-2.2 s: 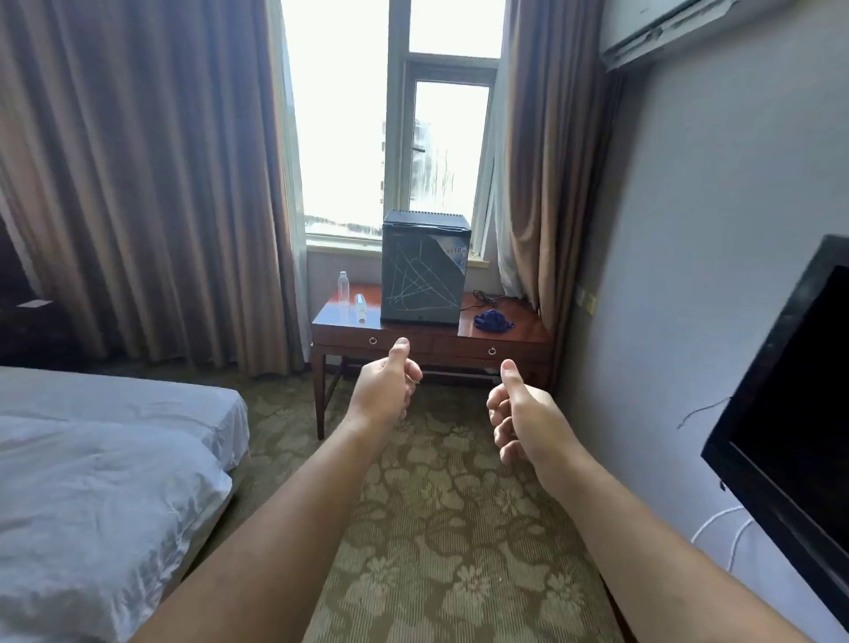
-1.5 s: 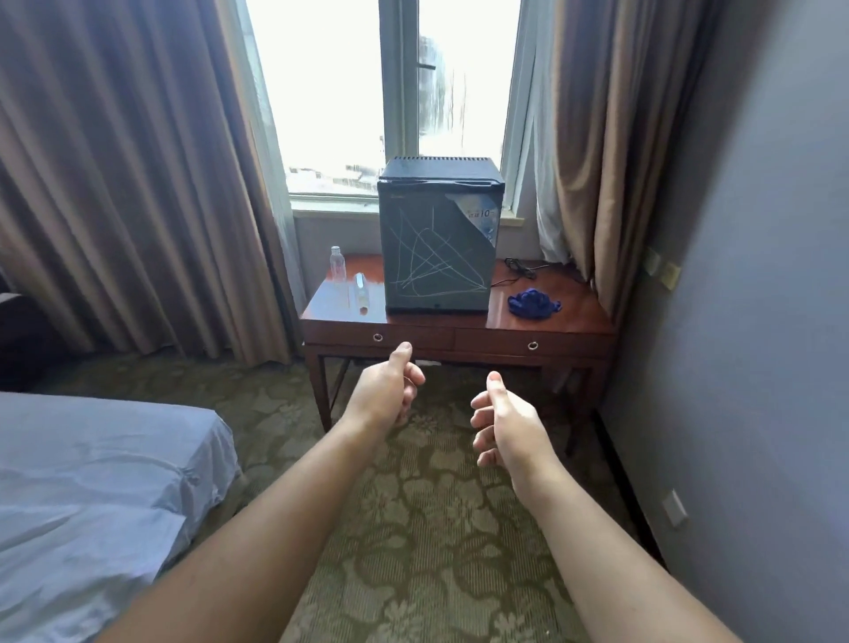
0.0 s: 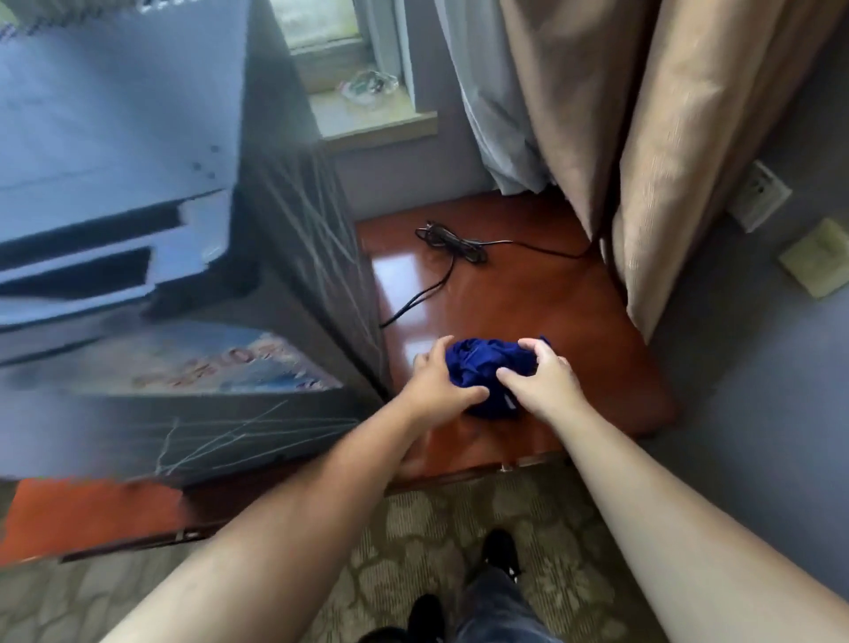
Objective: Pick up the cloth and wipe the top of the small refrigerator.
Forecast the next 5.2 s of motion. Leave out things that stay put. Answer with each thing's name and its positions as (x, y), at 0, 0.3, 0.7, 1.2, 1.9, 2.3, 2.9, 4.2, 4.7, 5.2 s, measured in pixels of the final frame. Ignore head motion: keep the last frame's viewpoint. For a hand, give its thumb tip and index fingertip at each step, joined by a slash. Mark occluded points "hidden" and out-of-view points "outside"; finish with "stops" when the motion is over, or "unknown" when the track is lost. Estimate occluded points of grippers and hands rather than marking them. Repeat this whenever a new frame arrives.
dark blue cloth: (488, 371) (494, 372) (487, 376) (507, 186) (8, 98) (91, 117) (86, 165) (141, 53) outside outside
left hand: (487, 395)/(451, 342) (498, 391)/(471, 338) (486, 373)/(479, 341) (509, 191)/(470, 119) outside (41, 172)/(13, 9) outside (70, 60)/outside outside outside
right hand: (499, 371)/(517, 344) (485, 371)/(505, 338) (479, 362)/(492, 341) (513, 140)/(518, 93) (21, 92)/outside (21, 128)/(36, 8) outside/(22, 52) (81, 49)/outside outside outside

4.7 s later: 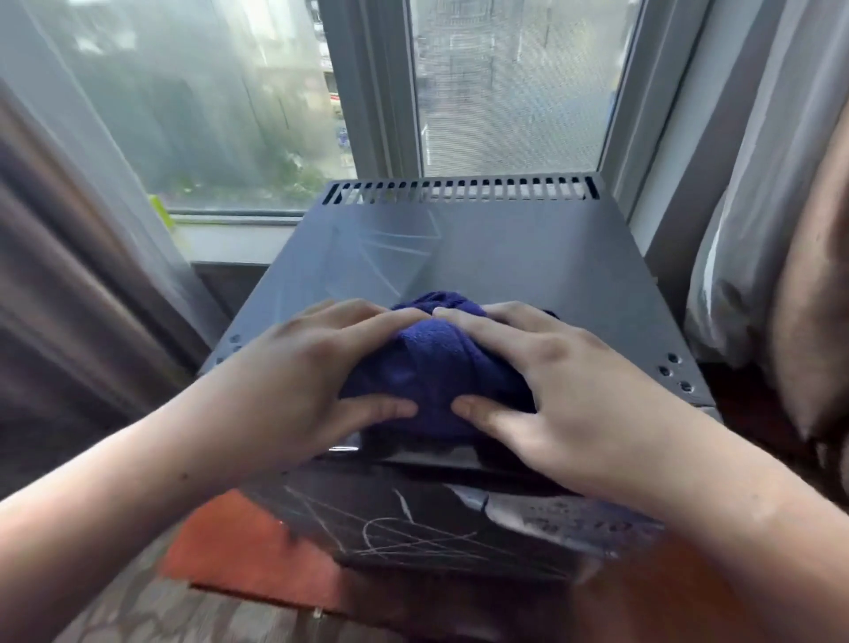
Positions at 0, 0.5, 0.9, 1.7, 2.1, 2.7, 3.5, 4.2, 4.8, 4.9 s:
dark blue cloth: (435, 369) (278, 304) (334, 202) (363, 312) (427, 231) (443, 214) (577, 239) (562, 216) (368, 314) (309, 320)
left hand: (407, 410)/(425, 316) (275, 336)/(277, 293) (318, 219)/(329, 193) (324, 340)/(368, 277) (403, 245)/(421, 213) (420, 230)/(428, 205) (548, 250)/(570, 216) (537, 230)/(538, 206) (324, 340)/(348, 298) (262, 347)/(298, 305)
right hand: (443, 400)/(421, 297) (308, 317)/(277, 262) (350, 211)/(335, 180) (372, 338)/(368, 269) (447, 240)/(430, 209) (466, 222)/(456, 191) (601, 251)/(583, 201) (602, 232)/(582, 194) (386, 330)/(374, 276) (334, 335)/(322, 280)

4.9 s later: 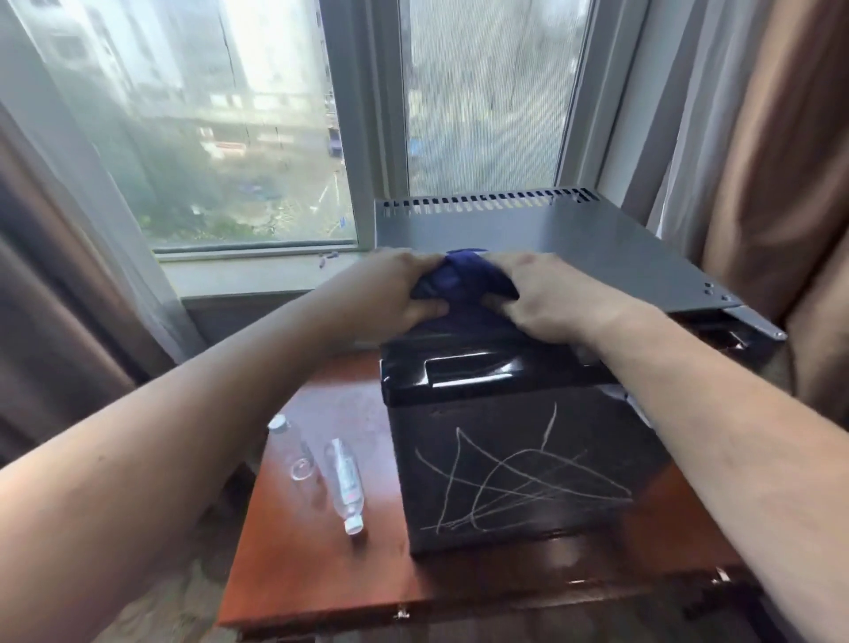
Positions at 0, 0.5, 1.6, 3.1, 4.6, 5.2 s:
dark blue cloth: (464, 289) (429, 318) (604, 240) (545, 297) (419, 216) (466, 308)
left hand: (446, 308)/(448, 280) (414, 338)/(408, 319) (591, 250)/(578, 231) (525, 309)/(530, 268) (400, 225)/(408, 199) (443, 323)/(453, 277)
right hand: (484, 299)/(461, 260) (462, 327)/(440, 282) (627, 244)/(604, 210) (566, 301)/(548, 248) (435, 223)/(428, 193) (489, 314)/(480, 264)

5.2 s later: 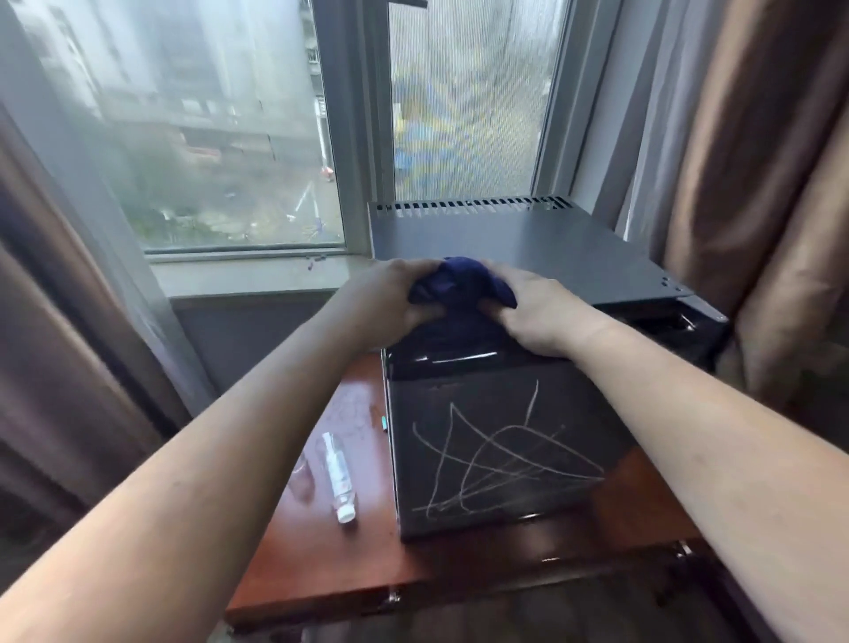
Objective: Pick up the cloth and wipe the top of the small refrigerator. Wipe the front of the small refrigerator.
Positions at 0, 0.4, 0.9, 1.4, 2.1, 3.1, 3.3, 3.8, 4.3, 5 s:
dark blue cloth: (460, 296) (500, 334) (487, 361) (449, 398) (483, 461) (520, 435) (527, 434) (560, 439) (633, 454) (574, 479)
left hand: (440, 308)/(449, 269) (477, 358)/(486, 302) (441, 412)/(463, 348) (409, 384)/(458, 408) (468, 445)/(475, 447) (508, 450)/(464, 426) (529, 489)/(507, 413) (543, 480)/(558, 426) (625, 488)/(652, 442) (550, 518)/(561, 466)
right hand: (481, 301)/(472, 258) (530, 347)/(518, 299) (519, 395)/(520, 334) (485, 430)/(496, 365) (504, 457)/(531, 448) (550, 420)/(531, 415) (547, 420)/(528, 416) (574, 438)/(560, 429) (647, 457)/(633, 445) (585, 476)/(578, 465)

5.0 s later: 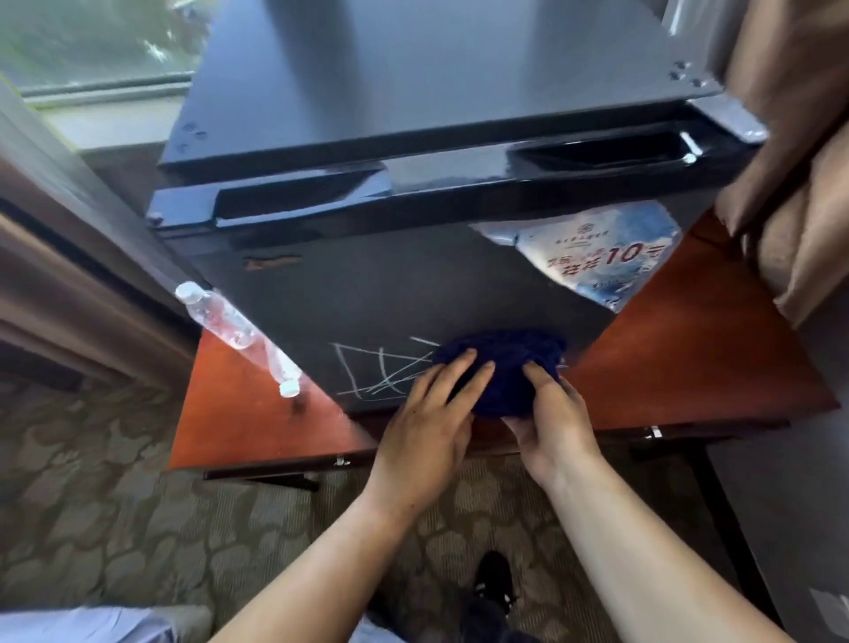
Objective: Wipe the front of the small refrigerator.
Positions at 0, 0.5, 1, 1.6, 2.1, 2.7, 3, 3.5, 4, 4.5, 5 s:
dark blue cloth: (504, 371) (334, 386) (364, 357) (568, 366) (551, 385) (398, 405) (332, 413) (424, 401) (568, 391) (490, 405) (334, 426)
left hand: (465, 413)/(484, 357) (317, 433)/(301, 377) (342, 395)/(330, 343) (552, 401)/(552, 354) (513, 377)/(525, 387) (361, 412)/(369, 405) (300, 415)/(313, 412) (406, 404)/(410, 406) (550, 397)/(549, 395) (467, 407)/(469, 399) (317, 434)/(323, 413)
right hand: (521, 367)/(520, 353) (351, 380)/(365, 372) (387, 355)/(399, 346) (588, 359)/(588, 352) (579, 373)/(572, 369) (417, 396)/(415, 389) (351, 408)/(355, 400) (454, 395)/(453, 391) (591, 384)/(584, 377) (499, 410)/(499, 400) (349, 434)/(350, 419)

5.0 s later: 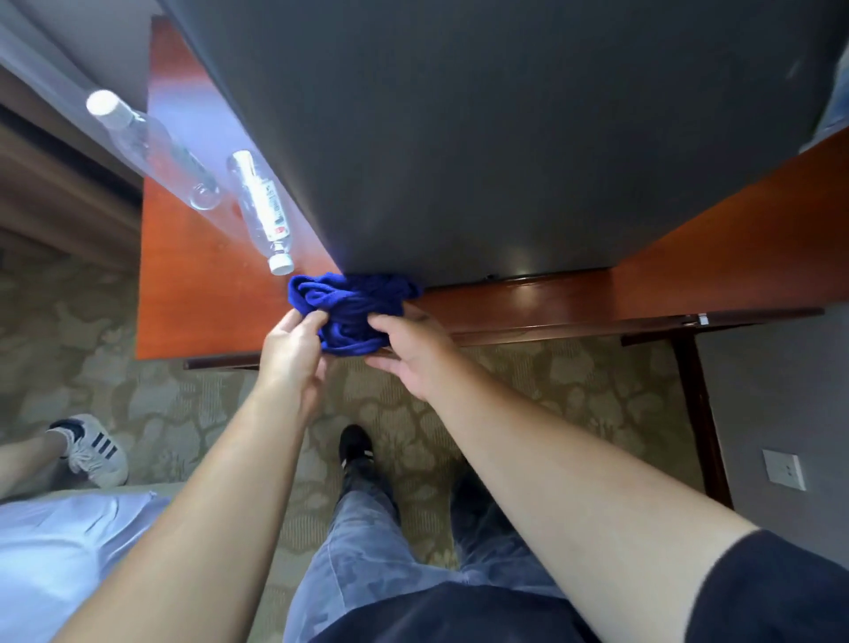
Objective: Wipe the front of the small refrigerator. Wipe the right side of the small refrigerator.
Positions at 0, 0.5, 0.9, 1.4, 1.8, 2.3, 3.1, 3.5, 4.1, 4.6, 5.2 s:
dark blue cloth: (350, 310) (464, 298) (606, 282) (554, 281) (376, 299) (466, 284) (825, 230) (810, 261) outside outside outside
left hand: (330, 320)/(335, 295) (455, 312)/(459, 296) (598, 290)/(587, 284) (542, 297)/(538, 285) (360, 318)/(360, 287) (464, 299)/(465, 283) (783, 259)/(813, 242) (766, 251)/(788, 251) outside outside outside
right hand: (371, 320)/(368, 303) (502, 300)/(493, 283) (642, 295)/(634, 279) (587, 288)/(580, 267) (397, 307)/(387, 286) (511, 289)/(503, 272) (803, 277)/(846, 186) (835, 252)/(818, 224) outside outside outside

